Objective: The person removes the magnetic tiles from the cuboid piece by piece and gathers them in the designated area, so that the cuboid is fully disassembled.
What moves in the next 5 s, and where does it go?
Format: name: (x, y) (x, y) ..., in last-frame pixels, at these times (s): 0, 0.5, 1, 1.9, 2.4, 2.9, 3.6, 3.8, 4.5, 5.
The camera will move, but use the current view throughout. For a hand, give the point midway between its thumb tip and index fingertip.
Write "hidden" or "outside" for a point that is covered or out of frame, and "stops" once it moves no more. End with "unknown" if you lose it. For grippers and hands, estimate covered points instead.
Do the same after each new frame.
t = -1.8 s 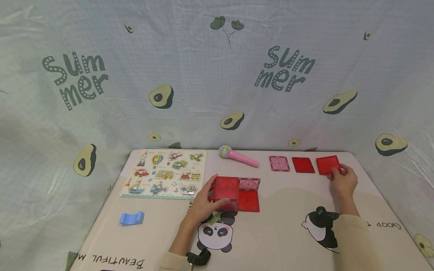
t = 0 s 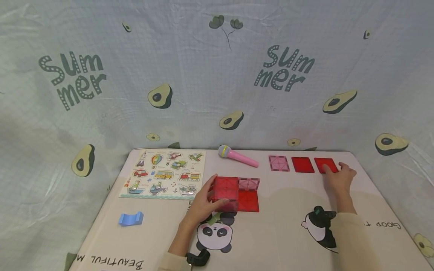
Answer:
right hand: (332, 165) (331, 159) (325, 156) (300, 159) (290, 162) (274, 165) (256, 174) (254, 176) (251, 184) (250, 184)

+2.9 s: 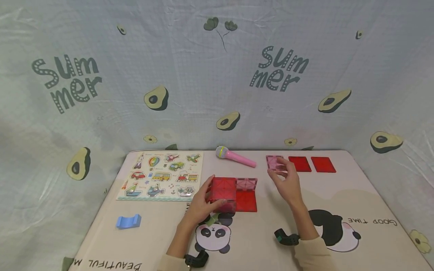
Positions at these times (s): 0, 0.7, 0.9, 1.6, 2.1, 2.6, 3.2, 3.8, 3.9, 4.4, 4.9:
pink square magnetic tile: (246, 184) (246, 184) (246, 184) (246, 185) (246, 185) (246, 184) (246, 184) (246, 181) (246, 180) (248, 178) (251, 176)
right hand: (271, 165) (253, 174) (251, 176) (248, 184) (248, 184) (248, 183) (248, 182) (250, 182) (250, 182) (252, 180) (255, 178)

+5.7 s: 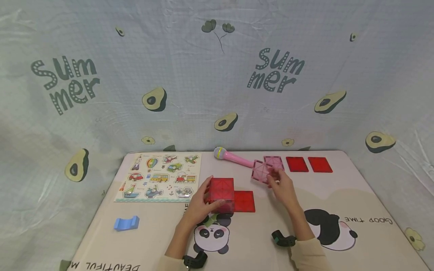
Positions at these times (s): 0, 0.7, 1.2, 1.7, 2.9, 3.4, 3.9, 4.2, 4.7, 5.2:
pink square magnetic tile: (262, 172) (274, 175) (276, 178) (278, 181) stops
right hand: (265, 174) (278, 172) (282, 175) (285, 177) (283, 183) (283, 182) (282, 177) (278, 175) (268, 176) (258, 181)

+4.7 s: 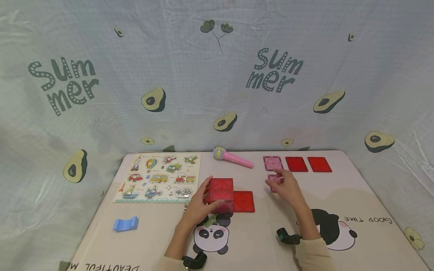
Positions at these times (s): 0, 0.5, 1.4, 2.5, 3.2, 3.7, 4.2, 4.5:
red square magnetic tile: (243, 202) (243, 202) (243, 202) (244, 201) (245, 201) (247, 201) (251, 199) (254, 194)
right hand: (268, 176) (257, 181) (241, 195) (239, 201) (240, 200) (246, 196) (251, 194) (255, 190)

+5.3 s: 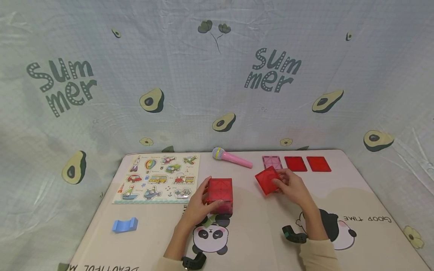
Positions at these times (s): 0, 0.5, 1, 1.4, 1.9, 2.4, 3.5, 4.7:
red square magnetic tile: (269, 181) (282, 175) (297, 175) (304, 176) (305, 180) (305, 182) stops
right hand: (272, 177) (287, 172) (301, 171) (309, 173) (311, 177) (311, 180) (306, 186) (304, 184)

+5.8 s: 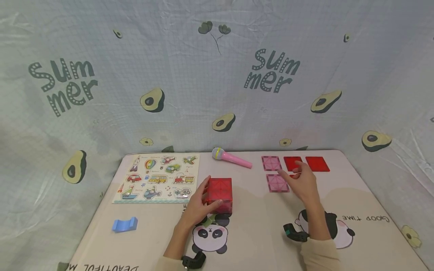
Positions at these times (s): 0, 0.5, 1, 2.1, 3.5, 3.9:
right hand: (285, 166) (269, 167) (254, 172) (227, 182) stops

